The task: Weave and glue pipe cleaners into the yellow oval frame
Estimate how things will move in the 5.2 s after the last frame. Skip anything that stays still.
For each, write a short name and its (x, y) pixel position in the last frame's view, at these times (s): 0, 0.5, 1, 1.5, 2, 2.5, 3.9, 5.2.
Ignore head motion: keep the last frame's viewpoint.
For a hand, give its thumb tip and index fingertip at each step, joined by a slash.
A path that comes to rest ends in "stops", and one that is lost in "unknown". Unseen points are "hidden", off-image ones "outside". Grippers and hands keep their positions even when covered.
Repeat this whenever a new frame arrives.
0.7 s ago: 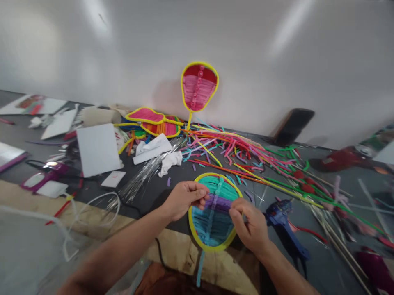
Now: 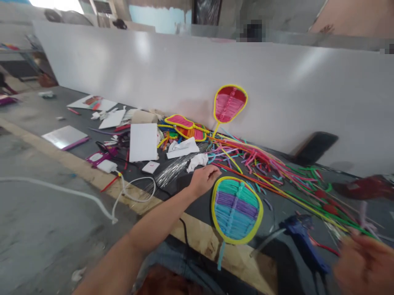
left hand: (220, 172)/(222, 176) (208, 158)/(209, 163) (211, 162)/(211, 166) (214, 164)/(213, 168) (214, 164)/(214, 167) (217, 168)/(217, 171) (239, 167)/(239, 169) (247, 175)/(239, 176)

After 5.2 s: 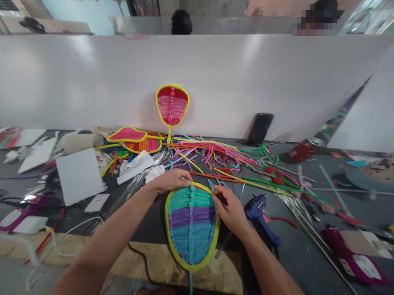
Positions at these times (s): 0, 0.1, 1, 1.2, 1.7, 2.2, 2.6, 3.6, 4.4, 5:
teal and purple woven fan with yellow frame: (191, 224) (192, 225) (205, 196) (204, 191) (175, 177) (172, 189) (170, 189) (168, 187) (188, 211) (193, 221)
blue hot glue gun: (260, 217) (260, 217) (260, 217) (260, 217) (260, 217) (251, 214) (257, 208) stops
left hand: (196, 185)/(192, 185) (196, 185)/(192, 186) (205, 233)/(203, 192) (185, 216)/(198, 197) (167, 202)/(169, 197) (161, 213)/(162, 208) (162, 210)/(163, 206) (163, 215)/(165, 211) (163, 239)/(179, 220) (169, 256)/(182, 245)
right hand: (215, 196)/(211, 188) (214, 196)/(211, 188) (223, 186)/(222, 180) (228, 185)/(227, 179) (244, 183)/(233, 195) (247, 222)/(246, 206) (261, 236)/(256, 218) (249, 221)/(245, 223) (232, 235)/(226, 225) (229, 218)/(223, 206)

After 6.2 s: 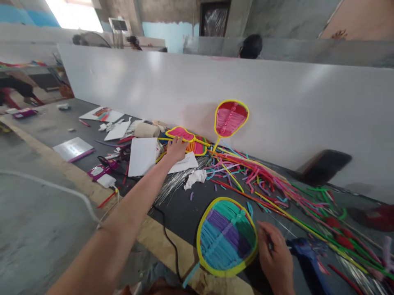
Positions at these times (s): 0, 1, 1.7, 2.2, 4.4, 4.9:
stack of pink and orange woven fans: (186, 140) (183, 131) (180, 136) (178, 132) (172, 125) (173, 128)
left hand: (183, 151)/(188, 143) (176, 132)/(182, 128) (182, 146)/(182, 132) (177, 138)/(181, 133) (168, 130)/(172, 124) (168, 132)/(172, 128)

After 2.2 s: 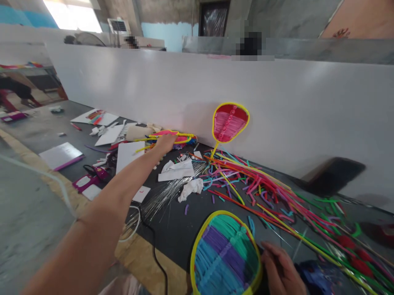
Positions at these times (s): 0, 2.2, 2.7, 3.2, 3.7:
stack of pink and orange woven fans: (174, 138) (167, 129) (168, 133) (169, 139) (176, 135)
left hand: (173, 144)/(177, 138) (163, 135)/(168, 128) (164, 137)/(168, 133) (168, 149)/(172, 138) (183, 182)/(193, 171)

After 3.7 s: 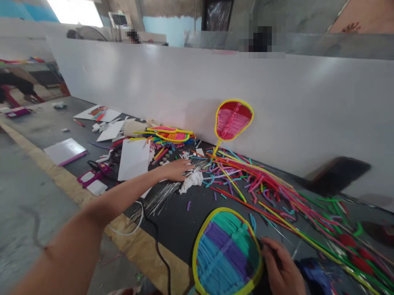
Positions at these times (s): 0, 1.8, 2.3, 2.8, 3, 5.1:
bunch of pink and yellow pipe cleaners: (259, 175) (277, 145) (266, 165) (258, 170) stops
left hand: (185, 178)/(195, 168) (254, 144)/(263, 141) (251, 162)/(257, 162) (256, 183)/(256, 176) (257, 229)/(259, 219) unknown
right hand: (265, 246)/(261, 241) (267, 243)/(259, 237) (270, 241)/(261, 233) (285, 244)/(275, 232) (297, 252)/(288, 237) outside

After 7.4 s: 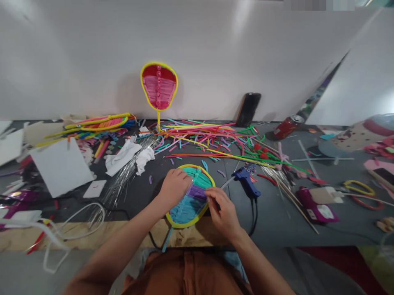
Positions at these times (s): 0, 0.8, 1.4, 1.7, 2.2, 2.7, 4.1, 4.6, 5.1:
blue hot glue gun: (247, 180) (247, 180) (247, 180) (247, 180) (243, 175) (275, 169) (215, 169) (210, 178) (211, 180)
small pale bead: (205, 192) (207, 192) (197, 183) (192, 179) (184, 172) (173, 166) (180, 170) stops
left hand: (192, 182)/(189, 184) (193, 181)/(193, 181) (193, 181)/(194, 180) (191, 180)/(194, 180) (183, 174)/(183, 172) (176, 164)/(174, 164) (181, 169)/(180, 168) stops
right hand: (211, 199)/(204, 196) (213, 199)/(205, 195) (213, 204)/(206, 200) (234, 199)/(228, 194) (243, 180)/(246, 169) (269, 175)/(275, 166) (210, 171)/(211, 156) (203, 183)/(210, 161) (203, 184)/(209, 164)

